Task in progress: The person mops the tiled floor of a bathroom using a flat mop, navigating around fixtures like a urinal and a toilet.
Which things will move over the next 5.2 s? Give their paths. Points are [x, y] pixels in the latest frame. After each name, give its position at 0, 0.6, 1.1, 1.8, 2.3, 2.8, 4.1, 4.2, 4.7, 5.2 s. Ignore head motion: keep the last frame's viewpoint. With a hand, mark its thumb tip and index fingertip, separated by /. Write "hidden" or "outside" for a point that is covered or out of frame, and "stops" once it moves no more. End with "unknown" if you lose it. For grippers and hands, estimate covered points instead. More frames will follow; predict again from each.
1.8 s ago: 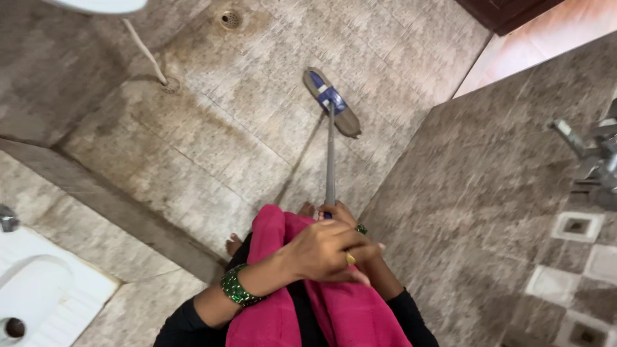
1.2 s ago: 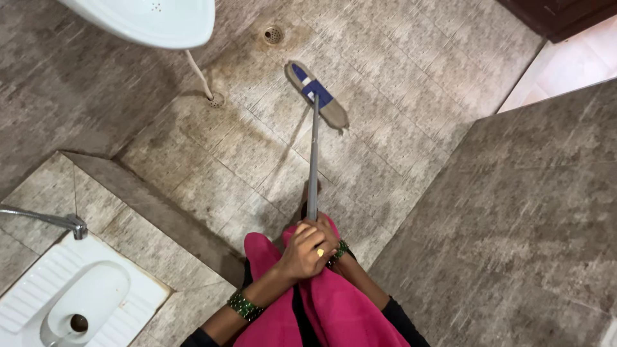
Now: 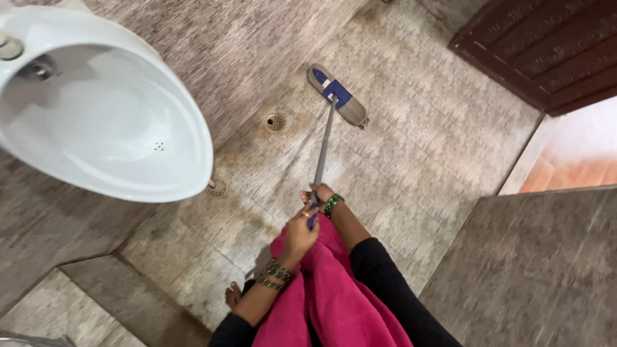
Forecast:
flat mop with grey handle and blue head: [327, 138] [257, 206] [279, 186] [332, 125] [332, 134] [302, 198] [348, 181] [361, 170] [372, 172] [347, 236]
left hand: [316, 220]/[316, 209] [201, 294]/[206, 281] [238, 284]/[248, 279] [310, 199]/[310, 190] [309, 223]/[311, 209] [249, 279]/[259, 259] [312, 261]/[319, 255] [329, 250]/[336, 245] [344, 257]/[351, 248] [309, 326]/[317, 315]
right hand: [309, 182]/[306, 188] [232, 241]/[229, 244] [250, 233]/[252, 239] [305, 168]/[306, 171] [312, 174]/[311, 179] [278, 222]/[273, 225] [314, 213]/[315, 217] [328, 205]/[329, 209] [343, 204]/[342, 210] [313, 255]/[311, 255]

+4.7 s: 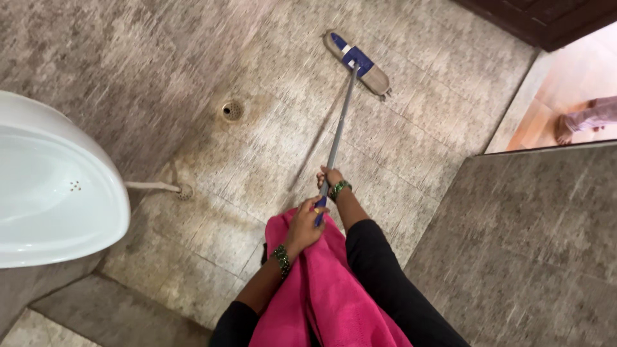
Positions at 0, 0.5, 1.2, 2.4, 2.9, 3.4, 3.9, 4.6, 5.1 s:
flat mop with grey handle and blue head: [341, 120] [321, 199] [302, 259] [373, 144] [357, 190] [347, 268] [347, 248] [384, 154] [402, 149]
left hand: [322, 223]/[328, 212] [284, 307]/[291, 294] outside [358, 228]/[359, 214] [330, 294]/[335, 275] outside outside [352, 236]/[361, 232] [365, 225]/[369, 219]
right hand: [320, 163]/[320, 170] [296, 224]/[295, 224] [274, 274]/[275, 278] [345, 177]/[341, 176] [327, 213]/[326, 214] [309, 274]/[306, 274] [304, 267]/[306, 268] [343, 188]/[346, 190] [363, 176]/[361, 179]

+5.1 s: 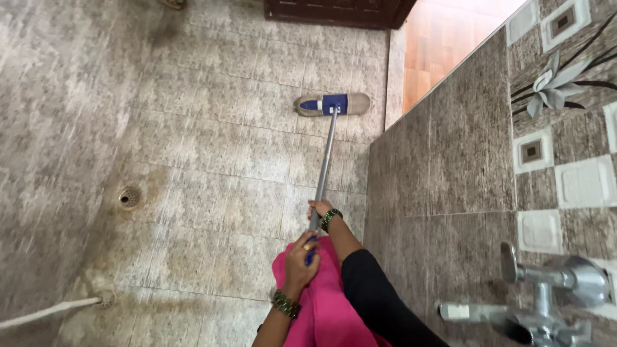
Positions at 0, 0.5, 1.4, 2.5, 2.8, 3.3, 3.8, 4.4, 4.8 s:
flat mop with grey handle and blue head: [326, 157] [311, 222] [257, 145] [206, 127] [174, 155] [154, 140] [124, 92] [138, 40] outside
left hand: [315, 253]/[317, 245] [293, 333]/[294, 329] [272, 245]/[271, 242] [199, 210]/[200, 208] [166, 252]/[163, 251] [149, 239]/[146, 233] [103, 172]/[103, 170] [140, 118]/[133, 112] [96, 46]/[96, 42]
right hand: [307, 197]/[306, 201] [291, 244]/[291, 246] [259, 189]/[260, 187] [208, 169]/[212, 172] [183, 200]/[187, 203] [170, 188]/[175, 190] [134, 142]/[145, 141] [151, 97]/[165, 94] [104, 41]/[123, 47]

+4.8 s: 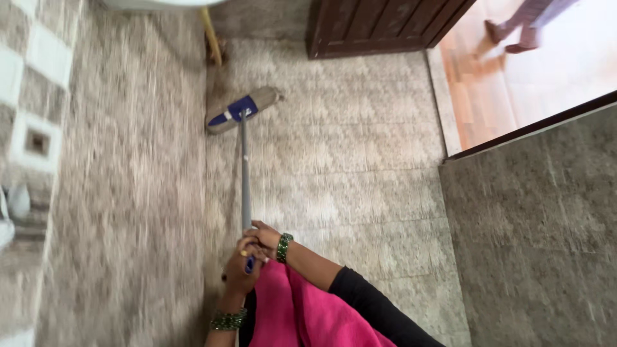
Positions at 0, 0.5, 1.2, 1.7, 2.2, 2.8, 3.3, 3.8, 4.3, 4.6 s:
flat mop with grey handle and blue head: [245, 164] [242, 118] [272, 170] [310, 234] [288, 173] [248, 85] [279, 92] [368, 192] [379, 193] [360, 165]
left hand: [262, 254]/[261, 251] [253, 198]/[249, 173] [280, 226]/[291, 228] [341, 278]/[344, 282] [313, 212]/[316, 219] [265, 129]/[269, 137] [296, 138]/[299, 141] [395, 248]/[396, 253] [395, 250]/[393, 254] [380, 221]/[379, 226]
right hand: [248, 231]/[254, 222] [244, 173]/[247, 171] [296, 263]/[297, 248] outside/[369, 346] [327, 267]/[329, 262] [252, 167]/[248, 161] [286, 175]/[284, 166] [413, 297]/[411, 281] [407, 301]/[405, 285] [381, 253]/[377, 248]

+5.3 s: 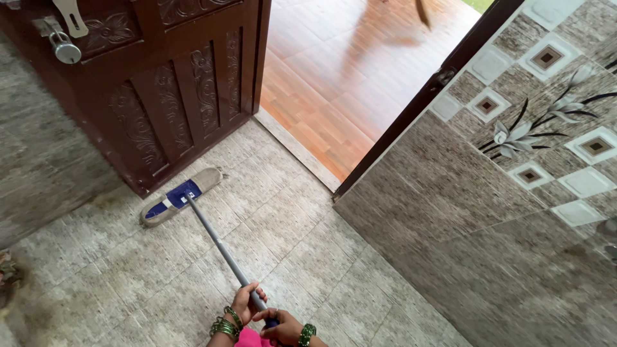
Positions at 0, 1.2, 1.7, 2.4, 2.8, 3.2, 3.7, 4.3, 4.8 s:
flat mop with grey handle and blue head: [215, 238] [354, 341] [328, 286] [242, 226] [255, 261] [323, 327] outside outside outside
left hand: [259, 278]/[259, 285] outside [384, 328]/[391, 335] [288, 263]/[292, 271] [298, 295]/[300, 303] outside outside outside outside
right hand: [263, 336]/[257, 322] outside outside [302, 310]/[298, 294] outside/[335, 331] outside outside outside outside

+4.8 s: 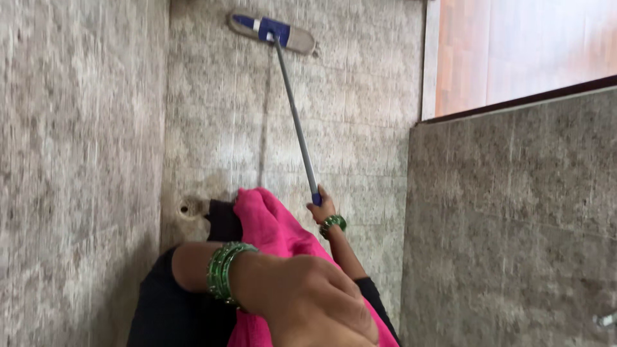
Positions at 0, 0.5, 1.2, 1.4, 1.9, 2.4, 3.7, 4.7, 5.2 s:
flat mop with grey handle and blue head: [290, 93] [287, 140] [276, 183] [282, 163] [257, 73] [245, 92] [302, 161] [284, 97] [322, 189]
left hand: outside/[353, 345] outside outside outside [309, 243]/[315, 221] [265, 176]/[260, 173] [324, 225]/[323, 234] [286, 168]/[286, 173] [322, 269]/[319, 276]
right hand: [308, 205]/[320, 185] [319, 269]/[328, 245] [327, 312]/[336, 287] [325, 289]/[333, 265] [280, 171]/[292, 153] [280, 212]/[286, 187] [334, 304]/[335, 295] [275, 209]/[280, 204] [320, 343]/[322, 329]

